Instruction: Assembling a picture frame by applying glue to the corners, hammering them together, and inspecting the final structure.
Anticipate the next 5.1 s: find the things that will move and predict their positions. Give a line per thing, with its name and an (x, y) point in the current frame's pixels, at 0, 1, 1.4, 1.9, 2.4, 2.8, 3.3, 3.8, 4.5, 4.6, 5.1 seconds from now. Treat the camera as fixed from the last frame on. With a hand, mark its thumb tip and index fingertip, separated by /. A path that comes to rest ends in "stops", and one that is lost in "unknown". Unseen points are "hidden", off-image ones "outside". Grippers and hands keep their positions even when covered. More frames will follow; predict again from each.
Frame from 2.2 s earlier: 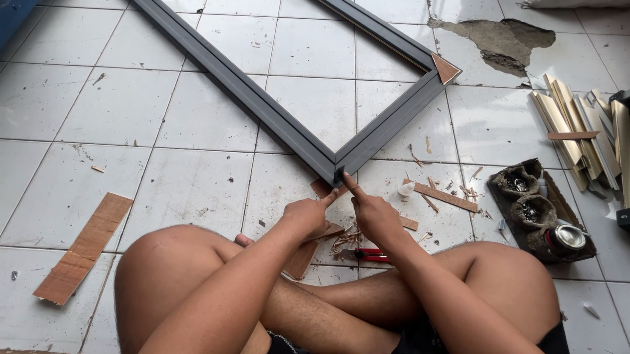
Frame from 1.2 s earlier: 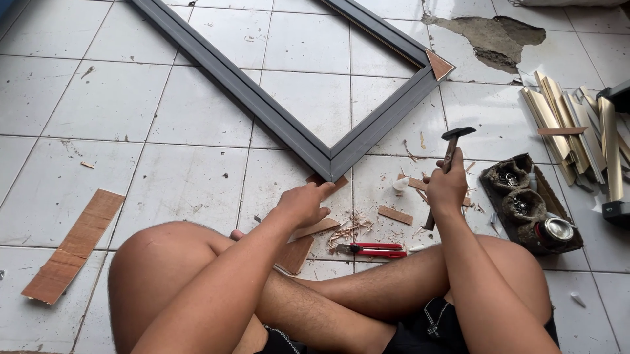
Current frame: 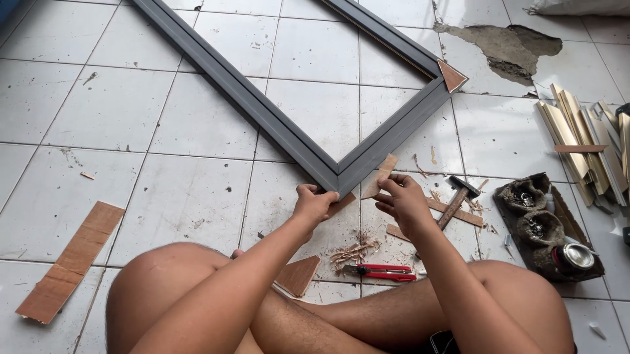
small plywood shim strip: (380, 176) (338, 152) stops
large gray picture frame: (393, 132) (396, 124) (397, 123) (400, 120) (397, 130) stops
left hand: (335, 195)/(313, 189) (325, 171)/(306, 190) (324, 170)/(306, 189) (338, 185)/(321, 182) (346, 234)/(345, 197) (341, 239)/(345, 201) (342, 237)/(346, 196) (346, 235)/(346, 195) (347, 240)/(348, 197) stops
right hand: (379, 179)/(388, 177) (333, 149)/(333, 147) (332, 154)/(332, 153) (355, 140)/(354, 127) (498, 191)/(498, 187) (497, 227)/(493, 221) (454, 190)/(446, 187) (435, 190)/(439, 193) (345, 162)/(341, 157) (344, 164)/(338, 158) (342, 166)/(342, 147)

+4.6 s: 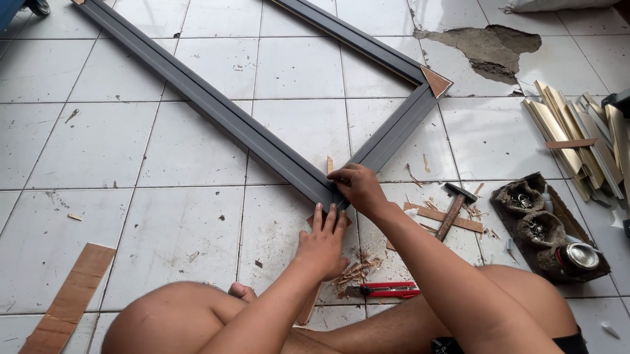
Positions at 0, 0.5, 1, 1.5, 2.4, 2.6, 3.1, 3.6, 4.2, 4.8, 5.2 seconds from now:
small hammer with wooden handle: (451, 214) (451, 214) (451, 214) (444, 228) (412, 202) (363, 216) (354, 205) (351, 206) (344, 205) (347, 202) (365, 184)
right hand: (337, 181)/(330, 176) (335, 183)/(334, 163) (344, 175)/(346, 157) (443, 222)/(451, 217) (400, 221)/(405, 194) (370, 238)/(367, 204) (364, 230)/(354, 199) (362, 229)/(351, 199) (356, 229)/(345, 201) (358, 226)/(348, 197) (371, 210)/(372, 178)

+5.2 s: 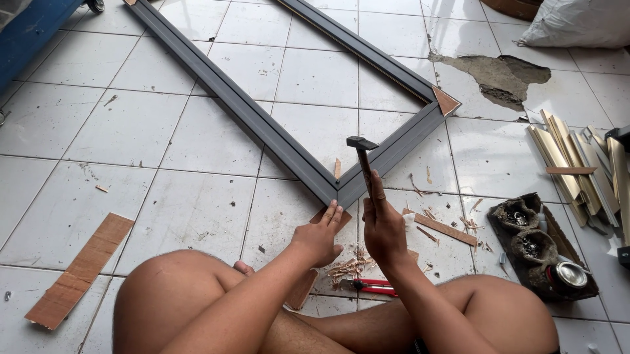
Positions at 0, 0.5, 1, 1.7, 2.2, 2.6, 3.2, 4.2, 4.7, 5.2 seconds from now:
small hammer with wooden handle: (367, 174) (369, 173) (357, 184) (362, 178) (356, 192) (352, 198) (459, 215) (444, 222) stops
triangular plywood corner piece: (302, 288) (302, 288) (302, 288) (302, 288) (302, 288) (302, 288) (302, 288) (334, 254) (359, 189) (340, 194)
left hand: (340, 249)/(338, 213) (340, 249)/(338, 212) (340, 248)/(338, 212) (341, 248)/(339, 212) (340, 247)/(338, 211) (341, 248)/(339, 212) (330, 244)/(319, 250) (338, 240)/(340, 235) (316, 186)/(319, 188) (340, 231)/(338, 192)
right hand: (371, 204)/(375, 173) (372, 203)/(376, 171) (363, 213)/(360, 182) (368, 207)/(369, 175) (361, 218)/(357, 189) (358, 224)/(354, 195) (449, 221)/(457, 223) (347, 255)/(348, 245) (378, 194)/(384, 183) (359, 193)/(363, 180)

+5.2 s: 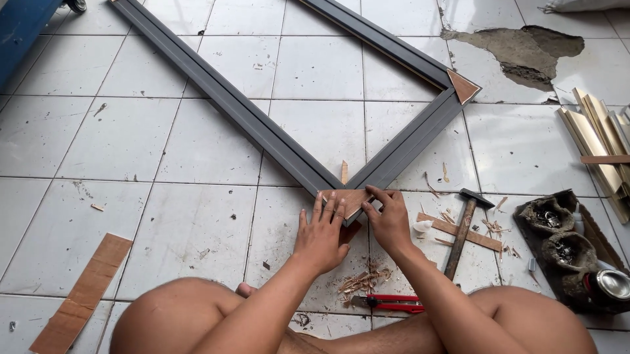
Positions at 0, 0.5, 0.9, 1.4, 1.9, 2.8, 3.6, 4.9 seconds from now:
small white glue bottle: (421, 228) (421, 228) (422, 228) (424, 227) (387, 213) (383, 210) (377, 213) (364, 226)
left hand: (347, 247)/(342, 203) (349, 255)/(343, 205) (350, 251)/(346, 204) (347, 252)/(349, 207) (353, 236)/(350, 205) (360, 250)/(353, 203) (359, 250)/(354, 204) (353, 254)/(354, 204)
right hand: (366, 201)/(370, 186) (368, 203)/(373, 191) (410, 191)/(412, 176) (422, 237)/(433, 214) (378, 217)/(384, 215) (375, 211)/(383, 210) (370, 216)/(381, 221) (359, 231)/(370, 236)

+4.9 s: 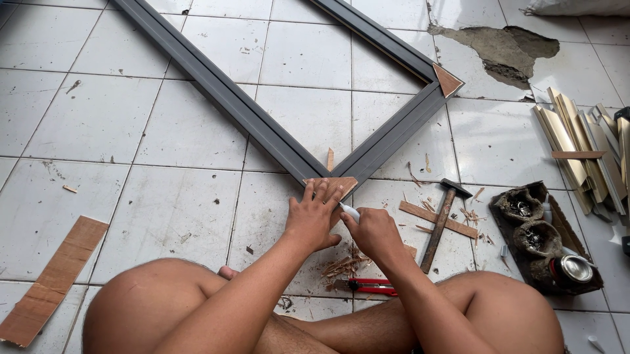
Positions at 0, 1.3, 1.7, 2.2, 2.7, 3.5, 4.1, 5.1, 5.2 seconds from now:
small white glue bottle: (350, 211) (354, 194) (358, 201) (349, 206) (315, 199) (309, 193) (313, 197) (352, 210) (358, 200)
left hand: (339, 239)/(341, 190) (338, 235)/(341, 190) (334, 240)/(340, 190) (302, 196)/(307, 172) (287, 191)/(305, 176) (288, 190)/(307, 180) (290, 190)/(307, 182) (300, 193)/(308, 181) (310, 201)/(309, 184)
right hand: (345, 216)/(356, 222) (350, 199)/(354, 183) (353, 205)/(349, 195) (339, 210)/(341, 217) (308, 204)/(322, 208) (304, 196)/(313, 192) (308, 205)/(318, 201) (345, 213)/(348, 220) (354, 204)/(357, 209)

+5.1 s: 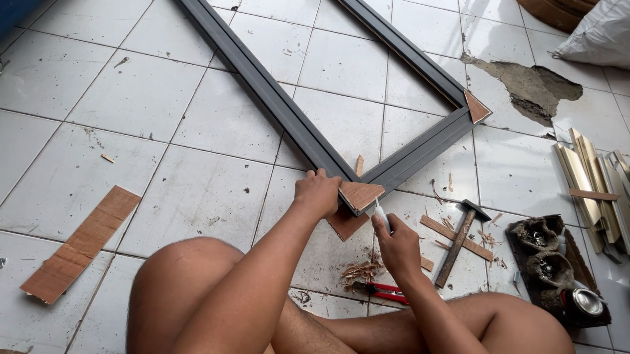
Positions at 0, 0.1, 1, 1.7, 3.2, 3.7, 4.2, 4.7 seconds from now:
small white glue bottle: (382, 216) (389, 208) (377, 177) (374, 177) (403, 176) (427, 226) (425, 230) hidden
left hand: (330, 194)/(339, 184) (340, 203)/(339, 187) (380, 235)/(359, 196) (379, 237)/(359, 196) (378, 237)/(361, 198) (372, 233)/(367, 193) (369, 237)/(365, 220) (359, 201)/(345, 235)
right hand: (376, 218)/(376, 226) (385, 211)/(385, 217) (377, 182)/(374, 172) (375, 184)/(370, 176) (399, 183)/(399, 173) (418, 235)/(423, 223) (448, 239)/(448, 218) (444, 216)/(417, 240)

